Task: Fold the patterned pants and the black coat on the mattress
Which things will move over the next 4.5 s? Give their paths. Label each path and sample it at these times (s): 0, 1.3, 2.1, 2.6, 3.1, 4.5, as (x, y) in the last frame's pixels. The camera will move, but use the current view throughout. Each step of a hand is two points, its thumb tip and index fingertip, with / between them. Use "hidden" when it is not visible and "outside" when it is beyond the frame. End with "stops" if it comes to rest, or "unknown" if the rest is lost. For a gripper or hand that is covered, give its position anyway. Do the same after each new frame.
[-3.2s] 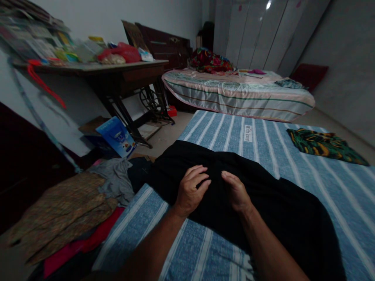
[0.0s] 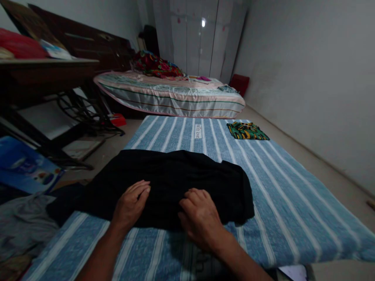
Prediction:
black coat: (170, 186) (173, 184) (166, 177) (148, 185) (151, 187) (156, 156)
left hand: (150, 189)/(153, 186) (182, 208)/(184, 193) (161, 191)/(167, 192) (140, 170)/(137, 173) (141, 172)/(142, 174) (185, 109)/(187, 113)
right hand: (182, 214)/(180, 209) (212, 179)/(209, 176) (230, 195)/(224, 192) (202, 149)/(201, 146) (199, 177)/(198, 174) (219, 165)/(215, 164)

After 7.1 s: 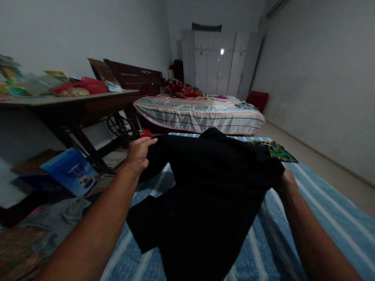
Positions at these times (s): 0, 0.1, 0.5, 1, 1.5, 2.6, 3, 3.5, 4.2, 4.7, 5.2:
black coat: (208, 195) (207, 195) (205, 208) (201, 209) (209, 207) (210, 204) (202, 204) (212, 218) (214, 223) (214, 227) (210, 203)
right hand: (268, 163)/(267, 163) (262, 166)/(261, 166) (246, 193)/(244, 186) (225, 202)/(220, 202) unknown

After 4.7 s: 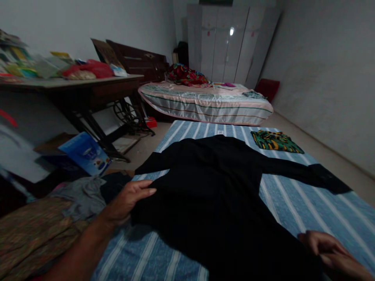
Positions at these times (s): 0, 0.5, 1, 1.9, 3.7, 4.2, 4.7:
black coat: (217, 203) (214, 184) (212, 171) (215, 170) (206, 161) (204, 158) (209, 160)
left hand: (158, 191)/(159, 193) (158, 180)/(151, 189) (184, 134)/(180, 138) (195, 146)/(190, 149) (184, 132)/(183, 131) (174, 120)/(173, 121) (184, 135)/(185, 133)
right hand: (323, 258)/(317, 261) (293, 212)/(291, 222) (236, 135)/(234, 136) (237, 143)/(239, 148) (231, 136)/(232, 134) (236, 139)/(238, 138) (236, 140)/(238, 140)

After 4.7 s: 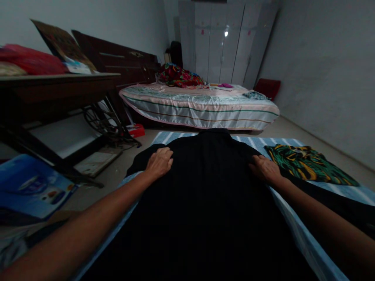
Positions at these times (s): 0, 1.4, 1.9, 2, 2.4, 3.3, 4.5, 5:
black coat: (210, 199) outside outside outside outside outside outside outside
left hand: (170, 160)/(172, 156) outside outside outside outside outside outside unknown
right hand: (251, 165)/(253, 163) outside outside outside outside outside outside outside

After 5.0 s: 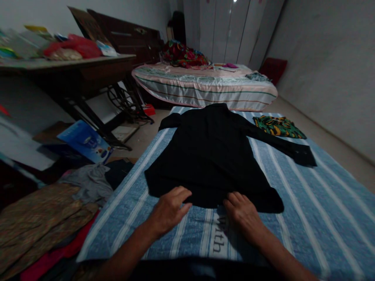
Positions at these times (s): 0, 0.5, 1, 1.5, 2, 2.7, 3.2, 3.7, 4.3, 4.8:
left hand: (189, 204)/(194, 197) (197, 182)/(200, 186) (203, 192)/(205, 197) (209, 212)/(215, 199) (201, 206)/(205, 208) (208, 215)/(213, 203) (210, 215)/(213, 207) (211, 214)/(214, 208) (211, 199)/(215, 197) (212, 188)/(215, 186)
right hand: (230, 205)/(225, 206) (229, 198)/(225, 203) (228, 202)/(225, 207) (226, 205)/(224, 209) (227, 206)/(225, 211) (227, 206)/(226, 211) (229, 211)/(227, 215) (237, 220)/(230, 220) (234, 157)/(231, 157) (235, 143)/(233, 143)

